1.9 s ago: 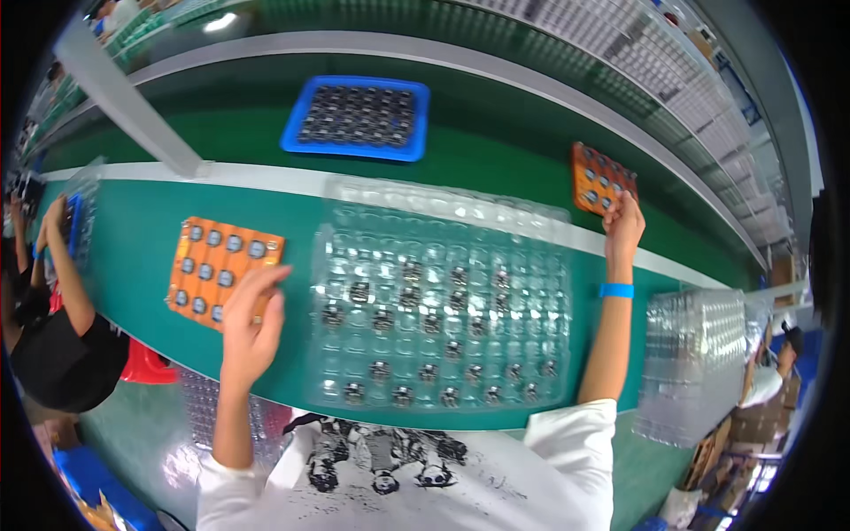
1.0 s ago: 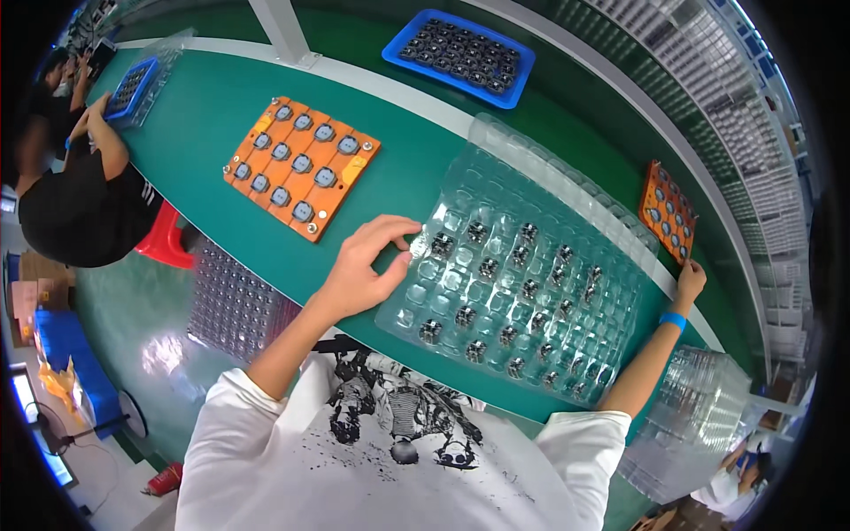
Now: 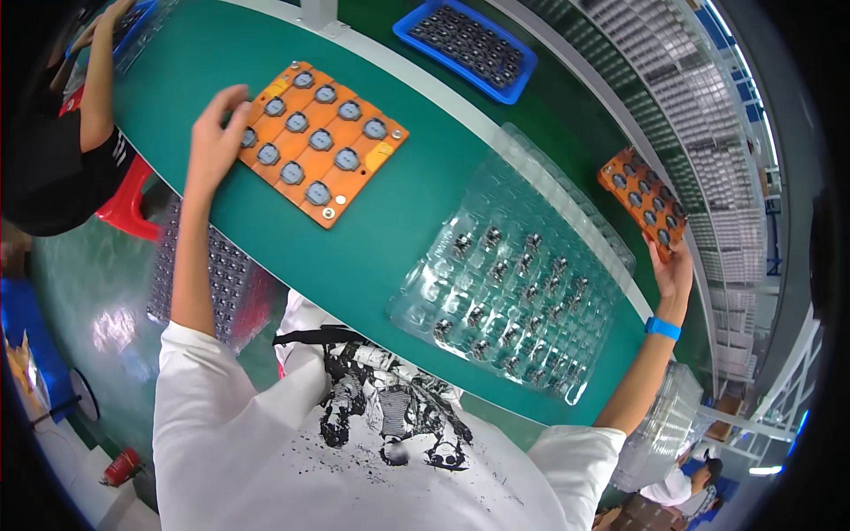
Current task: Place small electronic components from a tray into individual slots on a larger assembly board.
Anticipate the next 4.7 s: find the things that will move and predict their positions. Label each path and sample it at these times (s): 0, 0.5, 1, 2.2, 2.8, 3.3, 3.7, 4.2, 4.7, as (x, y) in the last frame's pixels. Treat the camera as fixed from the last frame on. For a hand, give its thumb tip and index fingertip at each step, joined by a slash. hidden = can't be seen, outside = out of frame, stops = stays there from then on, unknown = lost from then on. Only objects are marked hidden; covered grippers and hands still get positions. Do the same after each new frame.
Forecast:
orange assembly board with yellow labels: (319, 142) (333, 156) (323, 164) (368, 141) stops
orange assembly board: (644, 200) (451, 72) (402, 74) (397, 70) (450, 57) stops
small round circuit component: hidden hidden hidden hidden (514, 202) (502, 59) (502, 58) (501, 56) (510, 54)
small round circuit component: hidden hidden hidden hidden hidden hidden outside (431, 16) (440, 14)
left hand: (242, 105)/(245, 88) (239, 144)/(266, 118) (252, 145)/(262, 126) (345, 16)/(360, 10) (434, 202)/(459, 187) (455, 218)/(468, 211) outside (423, 10)/(429, 5) (430, 14)/(431, 10)
right hand: (668, 239)/(660, 225) (500, 121)/(496, 116) (453, 118)/(441, 111) (560, 137)/(556, 125) (511, 223)/(519, 225) (509, 64)/(513, 68) (506, 68)/(509, 72) (505, 60)/(509, 64) (519, 59)/(519, 59)

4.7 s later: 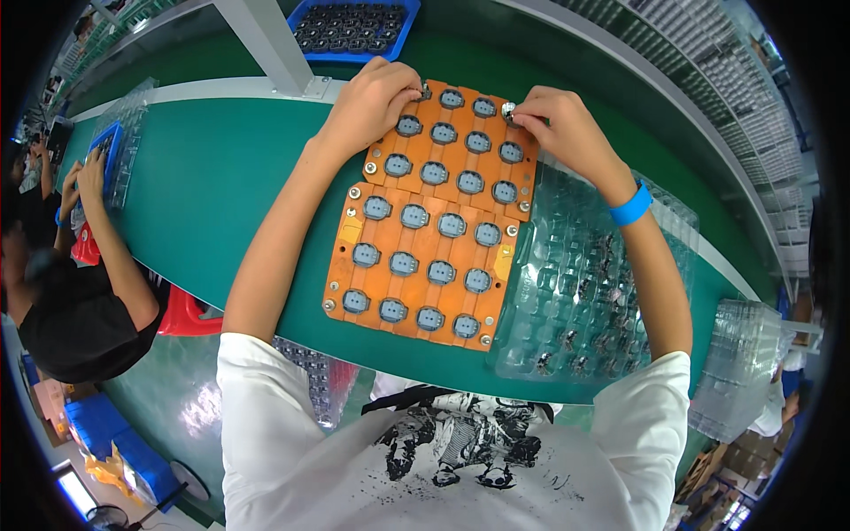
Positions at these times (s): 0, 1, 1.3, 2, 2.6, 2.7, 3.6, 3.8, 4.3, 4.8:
small round circuit component: hidden (417, 93) (452, 97) (456, 101) hidden hidden (452, 96) stops
small round circuit component: hidden hidden hidden hidden hidden (609, 243) (507, 146) stops
left hand: (413, 93)/(411, 88) (403, 88)/(408, 85) (439, 86)/(442, 80) (445, 99)/(443, 97) (463, 98)/(470, 79) (528, 169)/(533, 157) (577, 310)/(578, 298) (576, 329)/(574, 319) (391, 117)/(386, 112) (396, 123)/(393, 117)
right hand: (519, 114)/(518, 111) (487, 111)/(489, 104) (628, 143)/(625, 133) (518, 118)/(523, 117) (604, 202)/(607, 193) (611, 248)/(616, 239) (521, 151)/(526, 149) (526, 163)/(526, 157) (520, 153)/(526, 153) (516, 149)/(519, 144)

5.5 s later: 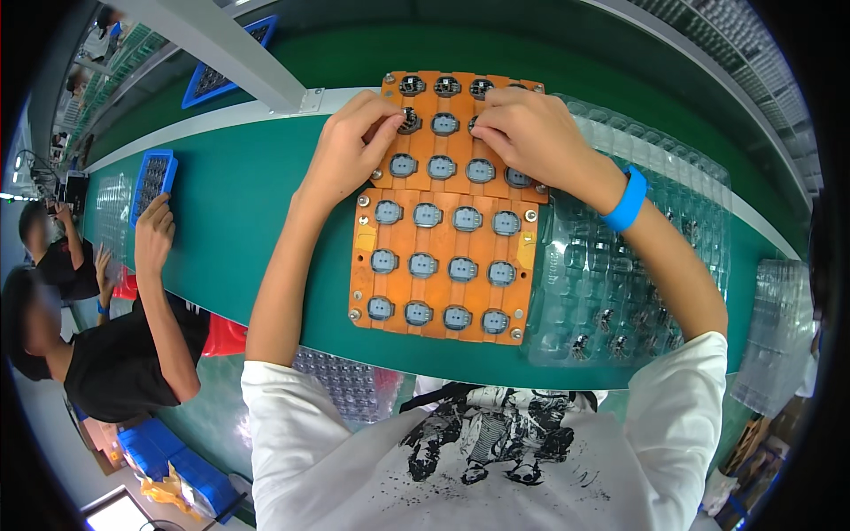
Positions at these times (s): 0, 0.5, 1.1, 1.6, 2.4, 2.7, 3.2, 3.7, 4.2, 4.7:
small round circuit component: hidden hidden (666, 222) (532, 173) (479, 171) stops
small round circuit component: hidden hidden hidden hidden (502, 150) (517, 175) stops
left hand: (396, 120)/(396, 117) (435, 126)/(437, 118) (432, 125)/(430, 119) (402, 126)/(401, 122) (404, 126)/(403, 121) (405, 127)/(405, 122) (397, 129)/(398, 122) (399, 128)/(398, 120) (384, 122)/(393, 108) (613, 257)/(616, 249)
right hand: (479, 134)/(483, 125) (705, 175)/(702, 162) (671, 235)/(671, 222) (553, 183)/(557, 178) (511, 155)/(518, 152) (532, 184)/(537, 182) (532, 191)/(532, 185) (526, 181)/(533, 178) (694, 166)/(687, 151) (694, 247)/(695, 238)

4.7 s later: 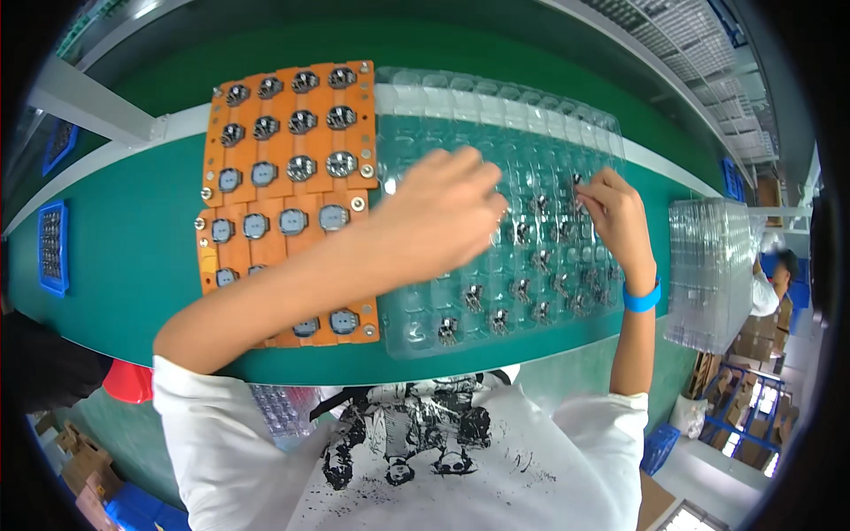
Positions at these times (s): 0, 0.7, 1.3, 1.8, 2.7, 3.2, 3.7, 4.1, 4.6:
small round circuit component: hidden (254, 147) (231, 179) (233, 178) hidden hidden hidden (222, 182) (222, 182)
small round circuit component: hidden (582, 166) (283, 223) (283, 222) (276, 226) stops
small round circuit component: hidden hidden hidden hidden (257, 159) (270, 169) (270, 172) (254, 176) (254, 176)
small round circuit component: hidden hidden hidden hidden (316, 204) (330, 216) (328, 215) (322, 218) (313, 221)
left hand: (471, 226)/(472, 217) (251, 166)/(250, 152) (226, 191)/(221, 181) (227, 189)/(224, 178) (244, 166)/(241, 156) (264, 177)/(260, 172) (256, 179)/(257, 176) (388, 211)/(389, 191) (519, 259)/(521, 239)
right hand: (583, 198)/(582, 189) (595, 170)/(594, 168) (317, 233)/(314, 228) (312, 230)/(315, 226) (338, 209)/(338, 200) (353, 227)/(353, 220) (341, 234)/(347, 223) (546, 193)/(542, 176) (542, 211)/(543, 205)

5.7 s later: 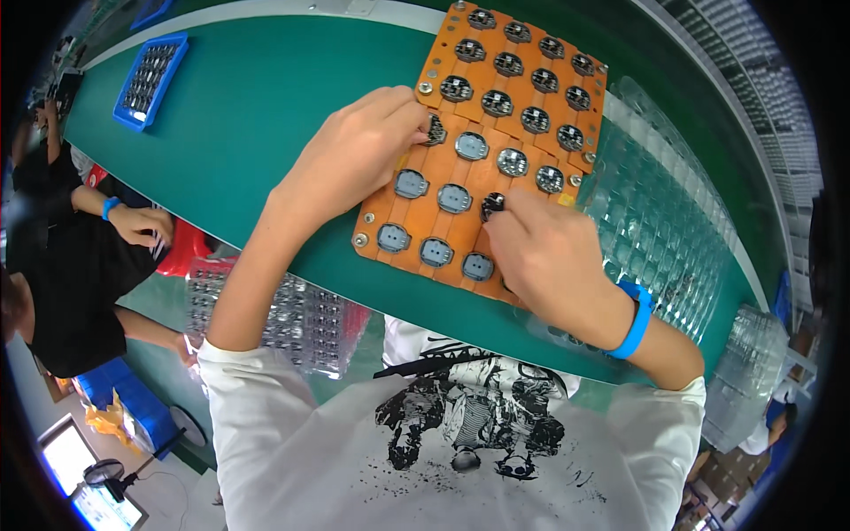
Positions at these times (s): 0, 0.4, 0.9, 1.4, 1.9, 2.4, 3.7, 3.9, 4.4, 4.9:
small round circuit component: (434, 130) (439, 130) (429, 134) (429, 134) (429, 134) (436, 135) (410, 112) stops
small round circuit component: (494, 204) (496, 204) (476, 189) stops
small round circuit component: hidden hidden (419, 100) (477, 150) (459, 131) stops
small round circuit component: hidden hidden (530, 195) (532, 230) (531, 229) (529, 227) (518, 205) stops
small round circuit component: hidden hidden hidden hidden hidden hidden (670, 282) (679, 280) (672, 280) (469, 189)
left hand: (417, 137)/(414, 127) (422, 131)/(415, 123) (408, 108)/(408, 101) (458, 154)/(459, 147) (422, 143)/(432, 119) (407, 136)/(414, 134) (571, 314)/(586, 304) (564, 315)/(580, 298) (589, 336)/(595, 323) (385, 187)/(387, 176)
right hand: (503, 237)/(512, 237) (510, 226)/(513, 218) (539, 217)/(543, 211) (542, 262)/(545, 250) (544, 254)/(544, 247) (545, 250)/(544, 234) (667, 298)/(671, 290) (675, 296)/(678, 292) (671, 287)/(673, 284) (487, 216)/(491, 207)

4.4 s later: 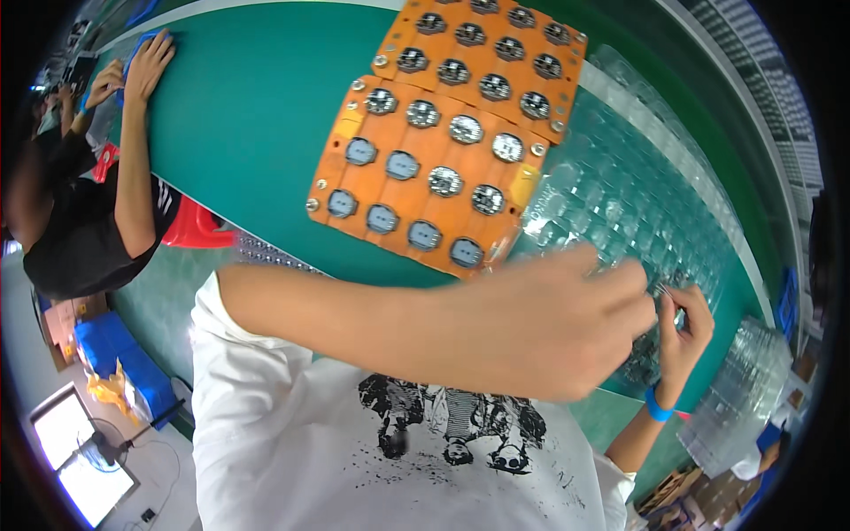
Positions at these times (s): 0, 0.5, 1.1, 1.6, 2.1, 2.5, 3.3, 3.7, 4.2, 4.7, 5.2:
small round circuit component: (663, 288) (451, 183) (421, 170) (426, 169) (417, 171) stops
small round circuit component: hidden hidden hidden (372, 139) (375, 208) (371, 211) (342, 204) stops
small round circuit component: hidden hidden hidden hidden hidden hidden hidden (678, 263) (685, 310) (449, 242) (473, 253)
left hand: (562, 338)/(568, 326) (373, 175)/(375, 165) (381, 174)/(375, 160) (363, 167)/(361, 155) (362, 228)/(358, 217) (359, 228)/(357, 217) (444, 307)/(497, 278) (446, 311)/(492, 285) (428, 324)/(446, 309) (242, 126)/(250, 112) (244, 138)/(254, 120)
right hand: (662, 295)/(664, 291) (470, 209)/(473, 201) (446, 192)/(450, 193) (439, 183)/(457, 186) (421, 245)/(416, 237) (417, 257)/(420, 250) (699, 307)/(704, 293) (678, 277)/(682, 267) (679, 319)/(688, 301) (455, 271)/(446, 256) (481, 280)/(469, 263)

